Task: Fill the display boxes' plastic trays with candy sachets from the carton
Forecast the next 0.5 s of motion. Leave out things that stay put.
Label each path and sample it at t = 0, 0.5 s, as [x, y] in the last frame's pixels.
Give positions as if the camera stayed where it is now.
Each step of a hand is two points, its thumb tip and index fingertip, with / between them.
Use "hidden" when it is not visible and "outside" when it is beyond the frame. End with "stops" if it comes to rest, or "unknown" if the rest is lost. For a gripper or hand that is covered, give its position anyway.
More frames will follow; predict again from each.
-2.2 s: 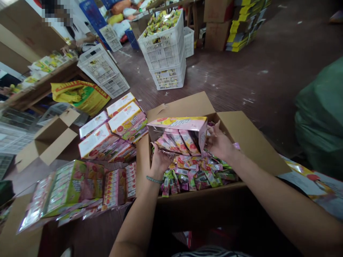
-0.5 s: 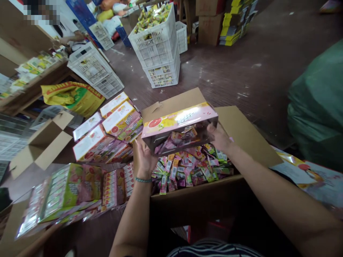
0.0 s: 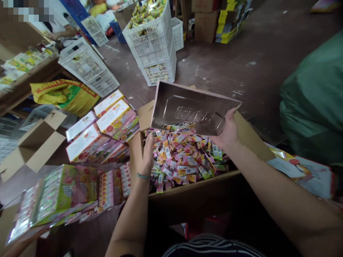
pink and yellow display box with plastic tray: [194, 109] [263, 76]
left hand: [151, 136]/[153, 133] [202, 144]/[187, 132]
right hand: [231, 104]/[211, 107] [332, 84]/[272, 89]

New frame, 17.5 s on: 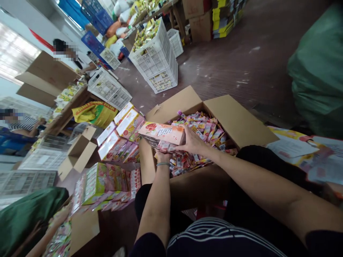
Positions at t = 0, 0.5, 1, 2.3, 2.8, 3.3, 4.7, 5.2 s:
peach-pink display box with plastic tray: [162, 136] [165, 130] [163, 132] [159, 133] [168, 139] [151, 133] hidden hidden
left hand: [156, 140]/[165, 135] [138, 133]/[150, 130] [141, 143]/[149, 138] [143, 145]/[154, 142] [145, 149]/[154, 148] [133, 149]/[143, 143] [173, 145]/[164, 136] [170, 136]/[164, 133]
right hand: [173, 150]/[177, 127] [180, 135]/[179, 110] [186, 126]/[183, 127] [188, 130]/[184, 135] [180, 145]/[184, 149] [188, 136]/[190, 114] [208, 155]/[208, 141] [185, 140]/[182, 133]

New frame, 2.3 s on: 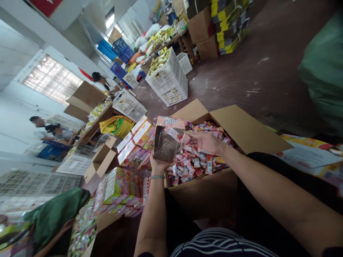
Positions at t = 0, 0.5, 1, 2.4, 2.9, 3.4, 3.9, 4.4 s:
peach-pink display box with plastic tray: [168, 139] [175, 144] [161, 139] hidden hidden hidden hidden hidden
left hand: [155, 150]/[164, 147] [156, 152]/[163, 152] [146, 152]/[154, 147] [182, 151]/[173, 143] [180, 144]/[175, 141] [176, 144]/[173, 139] [165, 188]/[164, 188] [158, 192]/[152, 193]
right hand: [191, 135]/[187, 139] [184, 149]/[188, 153] [191, 141]/[193, 123] [210, 158]/[208, 145] [194, 147]/[191, 140] [200, 147]/[199, 141] [200, 149]/[195, 139] [199, 150]/[192, 140]

